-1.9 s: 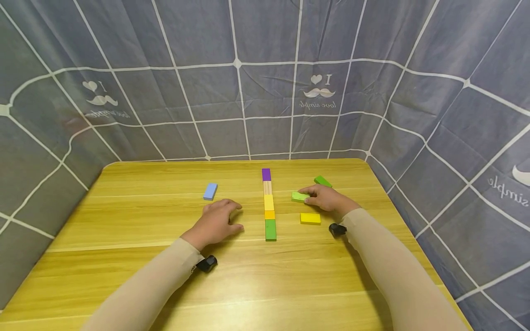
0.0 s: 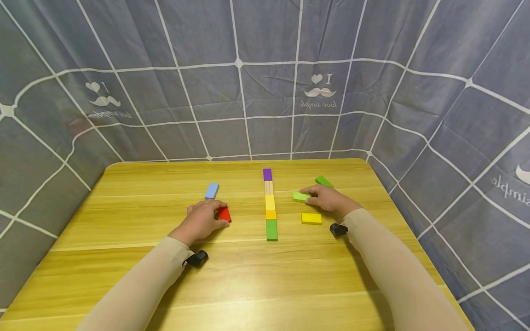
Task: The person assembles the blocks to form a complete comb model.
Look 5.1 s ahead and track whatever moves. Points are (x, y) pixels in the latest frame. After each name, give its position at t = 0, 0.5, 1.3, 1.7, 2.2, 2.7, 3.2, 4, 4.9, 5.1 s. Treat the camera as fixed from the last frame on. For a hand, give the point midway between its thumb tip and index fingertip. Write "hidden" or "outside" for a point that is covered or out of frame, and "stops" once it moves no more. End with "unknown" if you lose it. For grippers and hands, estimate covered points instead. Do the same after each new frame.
red block: (224, 214) (225, 215) (239, 226) (244, 230) (247, 234) (247, 238) (248, 242) (250, 246) (258, 256) (261, 257)
left hand: (223, 214) (224, 214) (238, 227) (243, 231) (247, 235) (247, 239) (248, 243) (250, 248) (257, 260) (259, 259)

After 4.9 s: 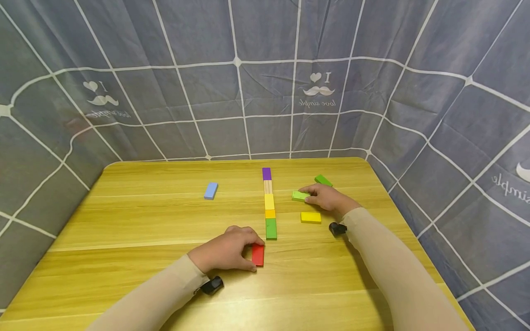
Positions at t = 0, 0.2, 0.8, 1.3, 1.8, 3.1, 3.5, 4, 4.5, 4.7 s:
red block: (258, 255) (261, 256) (271, 253) stops
left hand: (257, 259) (259, 258) (268, 255) (269, 254) (269, 254) (269, 234) unknown

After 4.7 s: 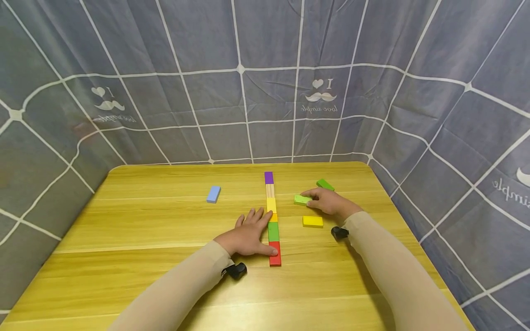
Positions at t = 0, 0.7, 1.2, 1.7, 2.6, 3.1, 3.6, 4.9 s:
light lime-green block: (303, 200) (302, 200) (295, 184) (286, 175) (281, 176) stops
right hand: (300, 199) (299, 198) (293, 182) (285, 173) (280, 174) (283, 176) stops

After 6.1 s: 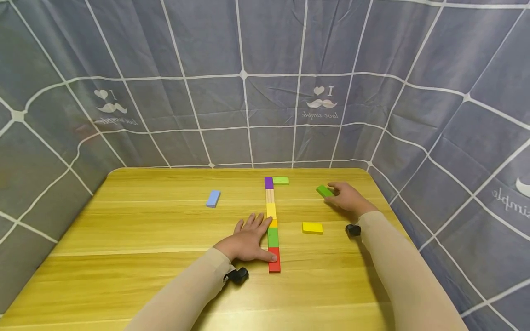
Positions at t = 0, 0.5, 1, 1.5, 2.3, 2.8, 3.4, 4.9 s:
grass-green block: (325, 192) (325, 192) (325, 193) (325, 193) (324, 193) (318, 192) (300, 191) (283, 191)
right hand: (322, 191) (323, 194) (323, 195) (323, 195) (323, 196) (318, 193) (300, 190) (283, 190)

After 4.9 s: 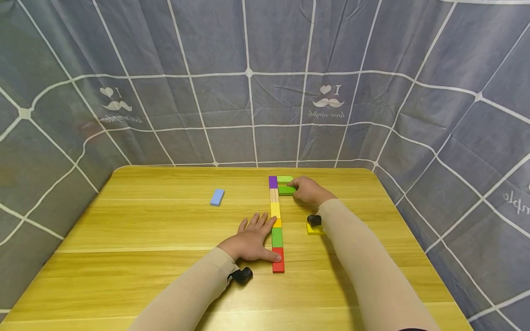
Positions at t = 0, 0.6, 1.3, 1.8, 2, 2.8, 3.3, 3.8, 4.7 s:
right hand: (287, 190) (287, 191) (286, 191) (286, 190) (286, 190) (286, 191) (292, 191) (306, 204) (315, 229)

